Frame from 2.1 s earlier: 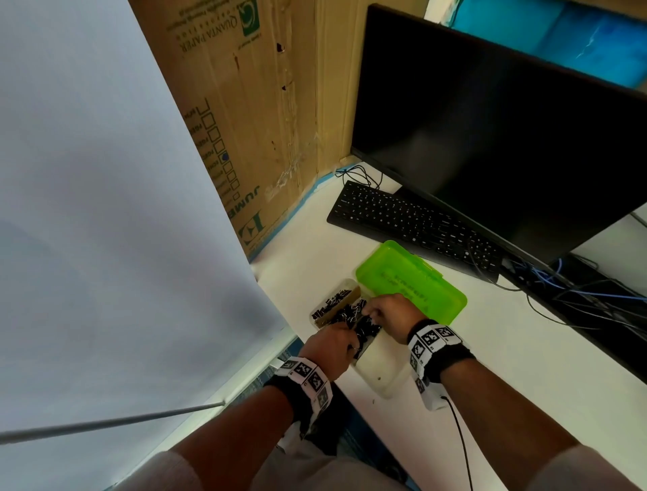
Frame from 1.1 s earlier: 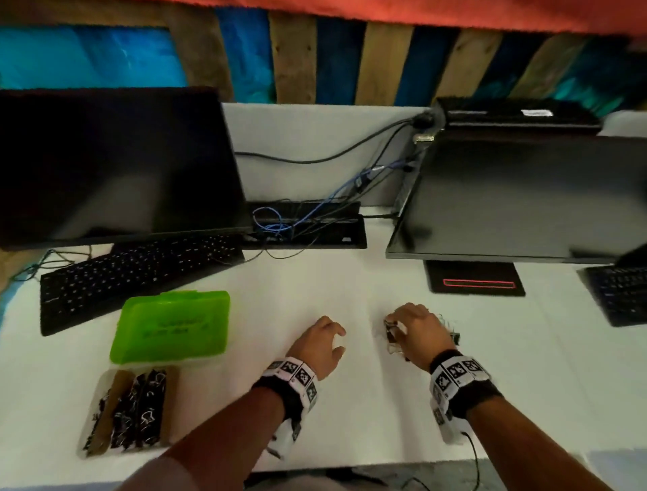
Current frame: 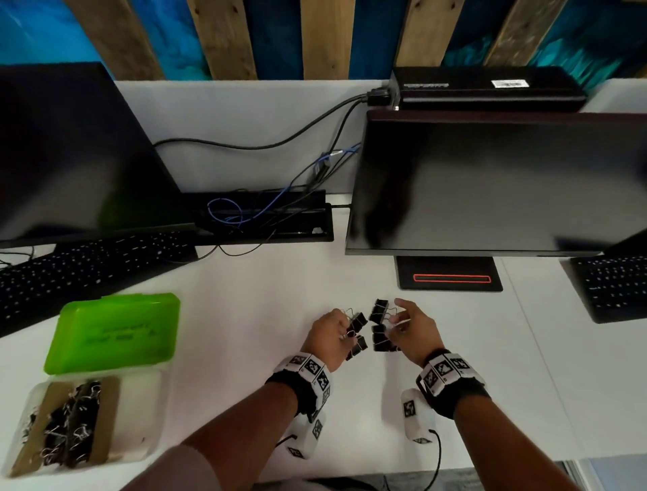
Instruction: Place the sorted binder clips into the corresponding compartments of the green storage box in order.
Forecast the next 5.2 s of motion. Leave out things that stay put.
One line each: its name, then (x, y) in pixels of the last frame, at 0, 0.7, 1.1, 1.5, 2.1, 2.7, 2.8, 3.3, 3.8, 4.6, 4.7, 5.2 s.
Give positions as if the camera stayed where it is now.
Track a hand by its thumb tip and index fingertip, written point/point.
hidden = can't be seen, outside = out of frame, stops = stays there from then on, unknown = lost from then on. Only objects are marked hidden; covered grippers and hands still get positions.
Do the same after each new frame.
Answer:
bunch of large black binder clips: (372, 329) (365, 323) (365, 326) (341, 332) (161, 370) (140, 396) (142, 398) (134, 398) (139, 405) (140, 411) (139, 413) (137, 416)
left hand: (355, 338)/(350, 328) (340, 335)/(363, 305) (344, 331)/(357, 297) (325, 338)/(332, 332) (150, 387)/(134, 400) (98, 442)/(117, 426) (99, 441)/(119, 424) (103, 435)/(115, 421) (123, 410)/(128, 384) (115, 406)/(124, 396) (112, 410)/(122, 396) (84, 414)/(99, 392)
right hand: (391, 331)/(393, 304) (379, 322)/(376, 316) (381, 324)/(377, 330) (361, 322)/(350, 310) (182, 340)/(164, 346) (127, 384)/(123, 385) (126, 386)/(122, 389) (127, 367)/(123, 364) (170, 371)/(170, 353) (123, 377)/(123, 383) (121, 387)/(116, 394) (133, 392)/(132, 398)

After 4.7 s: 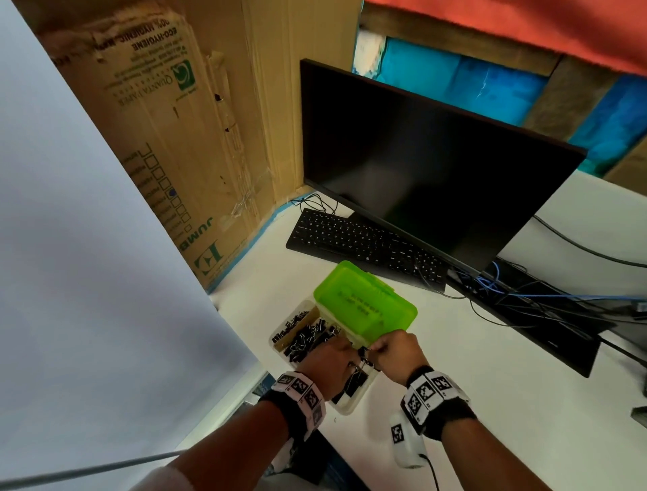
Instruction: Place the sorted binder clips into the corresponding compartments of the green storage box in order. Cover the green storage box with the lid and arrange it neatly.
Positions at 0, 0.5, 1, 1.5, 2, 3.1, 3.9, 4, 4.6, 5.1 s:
green-lidded storage box: (347, 323) (347, 323) (347, 323) (348, 327) (334, 329) (360, 331) (387, 326) stops
left hand: (352, 362)/(358, 357) (335, 349)/(348, 342) (324, 328)/(335, 325) (305, 296)/(303, 283) (289, 257)/(311, 277) (331, 327)/(322, 328) (362, 319)/(337, 337) (361, 319)/(338, 336) (365, 326)/(360, 351) (366, 326)/(370, 348)
right hand: (370, 354)/(369, 358) (366, 361)/(360, 364) (357, 353)/(359, 346) (388, 335)/(404, 340) (402, 366)/(388, 332) (393, 354)/(407, 359) (393, 344)/(405, 355) (394, 345)/(397, 353) (392, 345)/(389, 356) (395, 344)/(389, 362)

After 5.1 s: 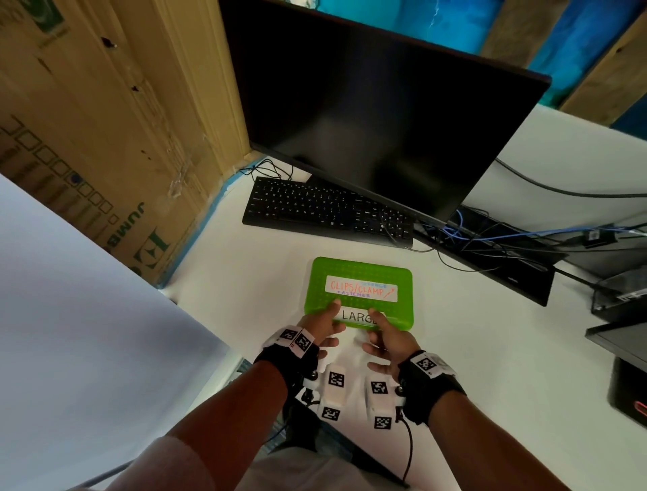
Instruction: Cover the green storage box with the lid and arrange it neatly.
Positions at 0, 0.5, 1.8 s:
left hand: (338, 296)/(345, 316) (343, 300)/(309, 309) (348, 321)/(353, 287)
right hand: (369, 308)/(366, 327) (371, 319)/(401, 332) (374, 306)/(392, 285)

